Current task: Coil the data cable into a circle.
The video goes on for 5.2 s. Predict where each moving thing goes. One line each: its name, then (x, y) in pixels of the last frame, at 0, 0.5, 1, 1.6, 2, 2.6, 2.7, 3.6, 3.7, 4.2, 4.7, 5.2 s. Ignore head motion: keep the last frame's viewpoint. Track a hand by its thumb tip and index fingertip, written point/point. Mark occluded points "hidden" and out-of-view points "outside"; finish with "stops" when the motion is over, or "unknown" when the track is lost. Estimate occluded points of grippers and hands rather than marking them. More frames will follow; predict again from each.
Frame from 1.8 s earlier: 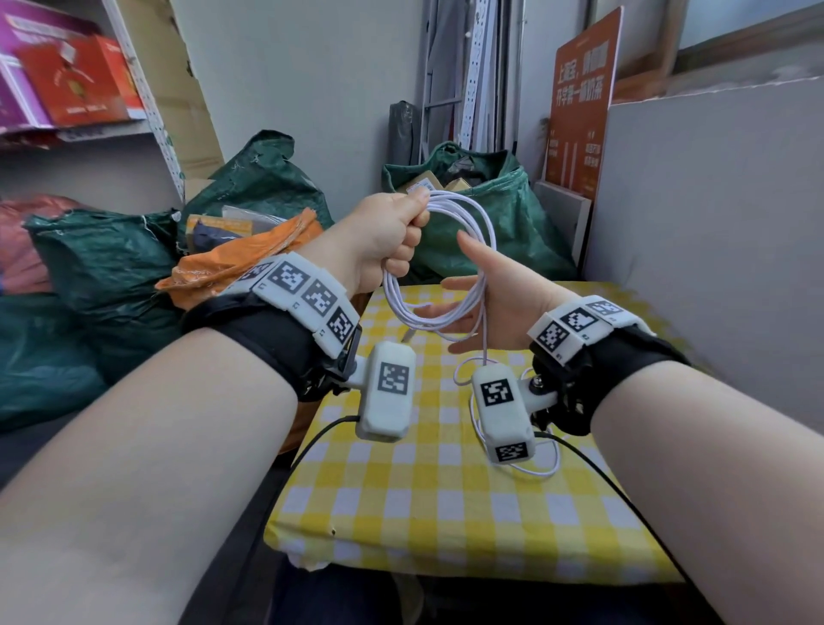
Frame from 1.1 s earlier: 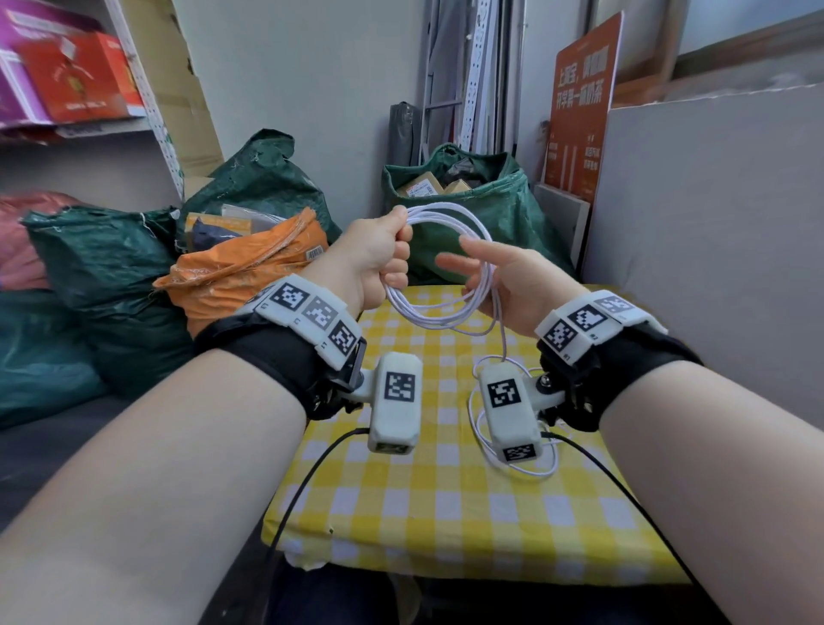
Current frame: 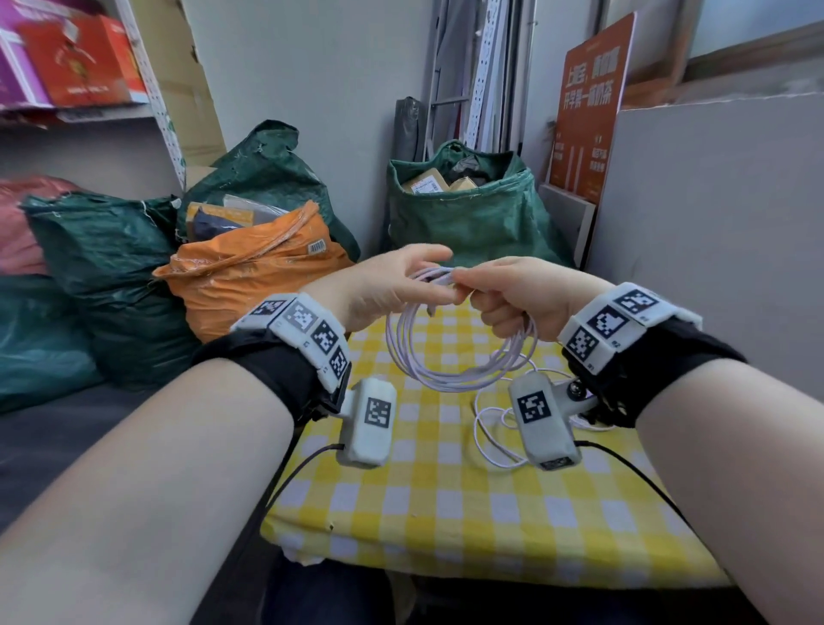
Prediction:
white data cable: (457, 331) (462, 296) (462, 304) (432, 321) (428, 345) (428, 355) (429, 358) (442, 357) (439, 354) (452, 346) (456, 348) (461, 315)
left hand: (464, 298)/(457, 269) (436, 237)/(430, 262) (441, 237)/(435, 265) (422, 254)/(414, 278) (429, 282)/(415, 304) (430, 295)/(413, 313) (432, 296)/(416, 314) (449, 288)/(439, 314) (444, 286)/(437, 312) (449, 276)/(440, 300) (446, 275)/(460, 309) (445, 290)/(448, 295)
right hand: (452, 271)/(457, 297) (491, 231)/(484, 267) (483, 250)/(462, 283) (482, 267)/(490, 331) (516, 266)/(524, 274) (516, 276)/(517, 284) (494, 261)/(504, 276) (445, 285)/(466, 309) (456, 287)/(472, 310) (433, 265)/(439, 306) (437, 300)/(451, 314) (476, 276)/(482, 290)

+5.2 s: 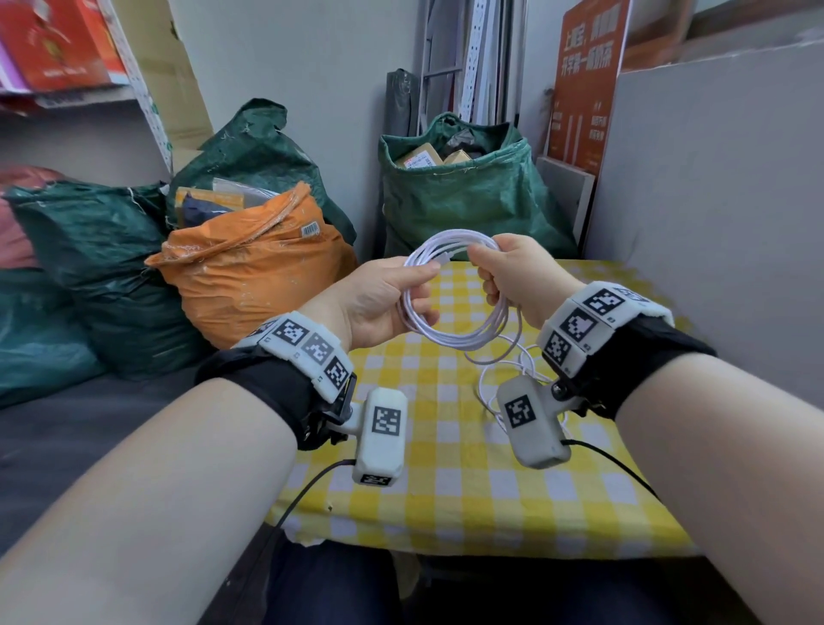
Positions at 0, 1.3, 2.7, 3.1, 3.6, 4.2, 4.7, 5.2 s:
white data cable: (456, 291) (446, 303) (438, 321) (438, 345) (449, 306) (460, 344) (447, 302) (436, 286)
left hand: (439, 265)/(442, 270) (413, 235)/(410, 267) (432, 274)/(419, 310) (468, 337)/(464, 322) (433, 252)/(418, 276) (451, 310)/(465, 304) (406, 262)/(411, 263) (385, 254)/(388, 255)
right hand: (471, 250)/(477, 264) (460, 239)/(465, 279) (443, 286)/(468, 301) (436, 300)/(452, 315) (464, 223)/(461, 264) (433, 269)/(453, 305) (448, 279)/(462, 289) (453, 305)/(456, 325)

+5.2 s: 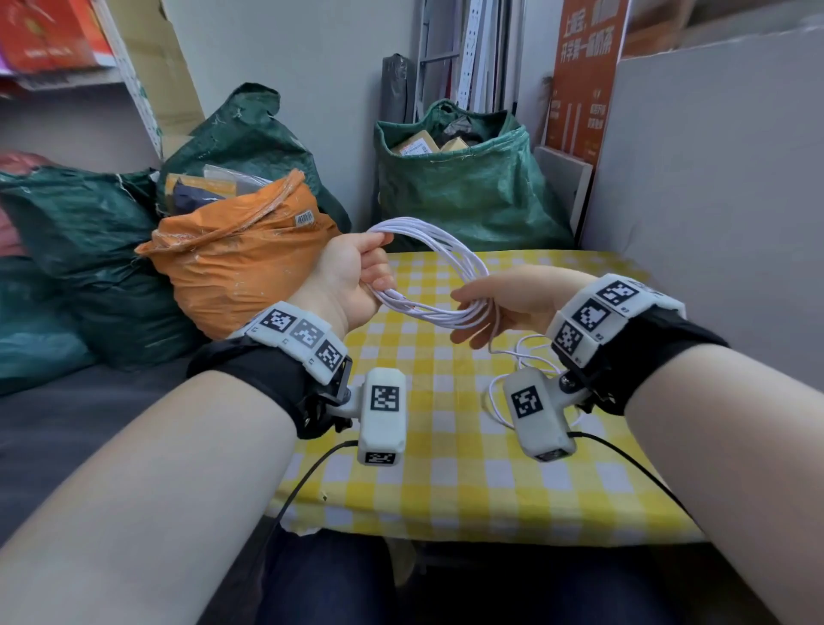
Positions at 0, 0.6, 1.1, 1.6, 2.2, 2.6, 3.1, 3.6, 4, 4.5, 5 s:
white data cable: (433, 274) (448, 264) (446, 294) (434, 315) (428, 272) (435, 282) (446, 358) (442, 365) (431, 324) (426, 307) (409, 287)
left hand: (380, 242)/(383, 243) (409, 257)/(415, 258) (427, 306)/(432, 287) (442, 269)/(432, 278) (402, 202)/(376, 245) (394, 236)/(386, 276) (454, 302)/(448, 323) (457, 303)/(442, 327) (422, 271)/(415, 297) (400, 264)/(403, 286) (373, 260)/(379, 279)
right hand: (449, 294)/(452, 314) (478, 220)/(486, 246) (443, 233)/(469, 257) (426, 250)/(429, 270) (434, 275)/(437, 282) (447, 256)/(464, 269) (441, 334)/(428, 280) (444, 334)/(428, 260) (446, 316)/(472, 328) (500, 354)/(508, 362) (566, 253)/(559, 252)

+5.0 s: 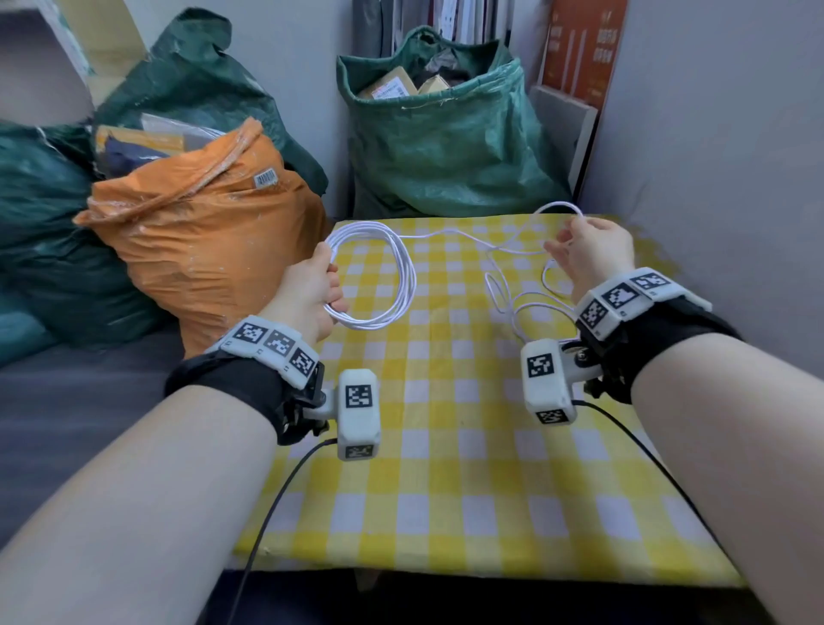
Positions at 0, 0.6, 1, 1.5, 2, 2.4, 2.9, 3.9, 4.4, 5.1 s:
white data cable: (373, 274) (417, 302) (414, 281) (439, 286) (428, 276) (427, 255) (439, 295) (410, 246) (369, 227) (428, 257)
left hand: (327, 242)/(336, 266) (400, 249)/(396, 275) (386, 237)/(389, 263) (415, 250)/(428, 267) (408, 224)/(407, 250) (391, 220)/(396, 242) (416, 242)/(434, 271) (368, 210)/(372, 233) (321, 198)/(335, 217) (409, 205)/(412, 233)
right hand: (566, 228)/(559, 227) (416, 261)/(419, 256) (430, 244)/(434, 258) (439, 238)/(443, 253) (434, 239)/(443, 260) (450, 235)/(449, 244) (442, 256)/(446, 270) (459, 238)/(455, 254) (500, 240)/(502, 231) (430, 231)/(435, 244)

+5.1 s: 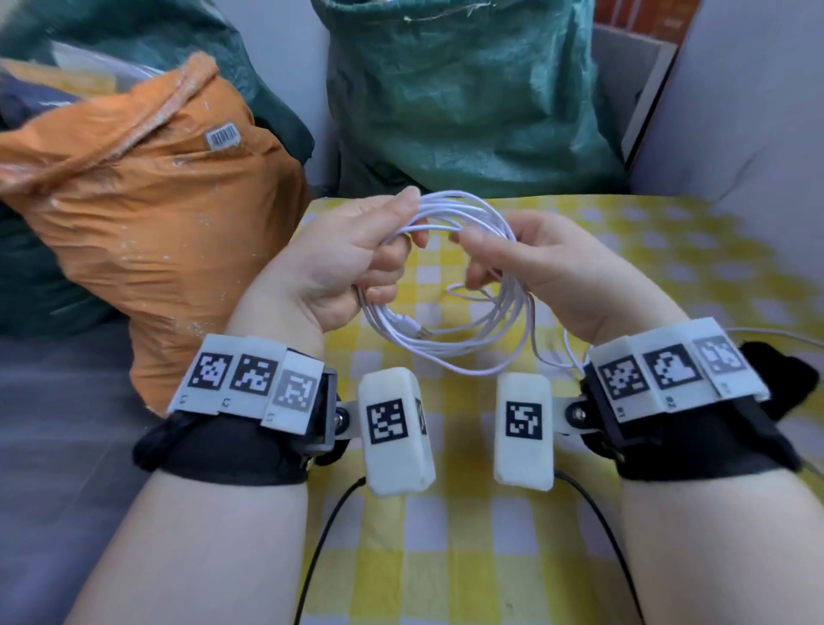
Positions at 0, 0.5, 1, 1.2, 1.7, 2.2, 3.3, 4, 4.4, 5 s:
white data cable: (447, 282) (451, 286) (461, 300) (455, 273) (446, 222) (444, 244) (466, 311) (439, 231) (446, 220) (465, 319)
left hand: (415, 189)/(420, 240) (429, 211)/(426, 264) (465, 221)/(459, 277) (435, 190)/(421, 242) (373, 147)/(371, 196) (384, 166)/(382, 212) (456, 207)/(443, 269) (361, 144)/(356, 203) (368, 154)/(364, 212) (460, 226)/(470, 267)
right hand: (454, 239)/(459, 260) (468, 241)/(479, 247) (454, 241)/(469, 256) (456, 235)/(475, 239) (452, 240)/(460, 282) (481, 211)/(487, 242) (448, 245)/(454, 263) (451, 248)/(460, 257) (480, 203)/(483, 231) (450, 275)/(442, 229)

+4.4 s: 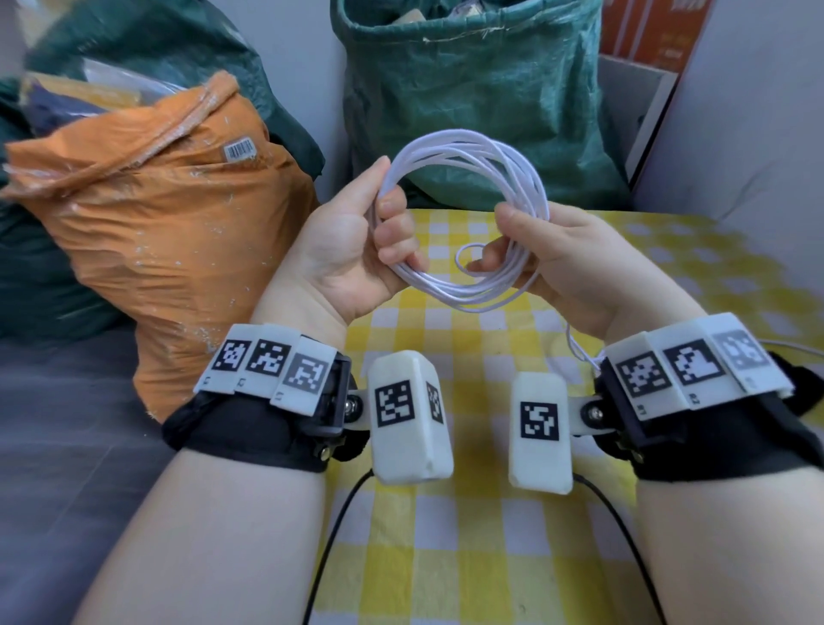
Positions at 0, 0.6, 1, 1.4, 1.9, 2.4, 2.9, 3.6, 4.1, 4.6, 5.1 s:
white data cable: (461, 222) (477, 319) (474, 341) (469, 291) (483, 322) (464, 287) (461, 238) (471, 304) (469, 296) (455, 246) (461, 245)
left hand: (388, 158)/(383, 211) (475, 227)/(483, 268) (498, 254)/(484, 276) (450, 194)/(429, 223) (488, 279)/(493, 273) (457, 212)/(469, 248) (408, 172)/(412, 221) (458, 248)/(468, 249) (452, 231)/(434, 246) (406, 194)/(398, 215) (414, 197)/(413, 222)
right hand: (494, 207)/(497, 232) (463, 276)/(456, 232) (474, 291)/(453, 202) (465, 251)/(466, 239) (474, 262)/(468, 246) (474, 249)/(477, 246) (498, 190)/(508, 224) (461, 239)/(481, 265) (461, 228)/(483, 255) (470, 214)/(501, 256) (492, 220)/(499, 238)

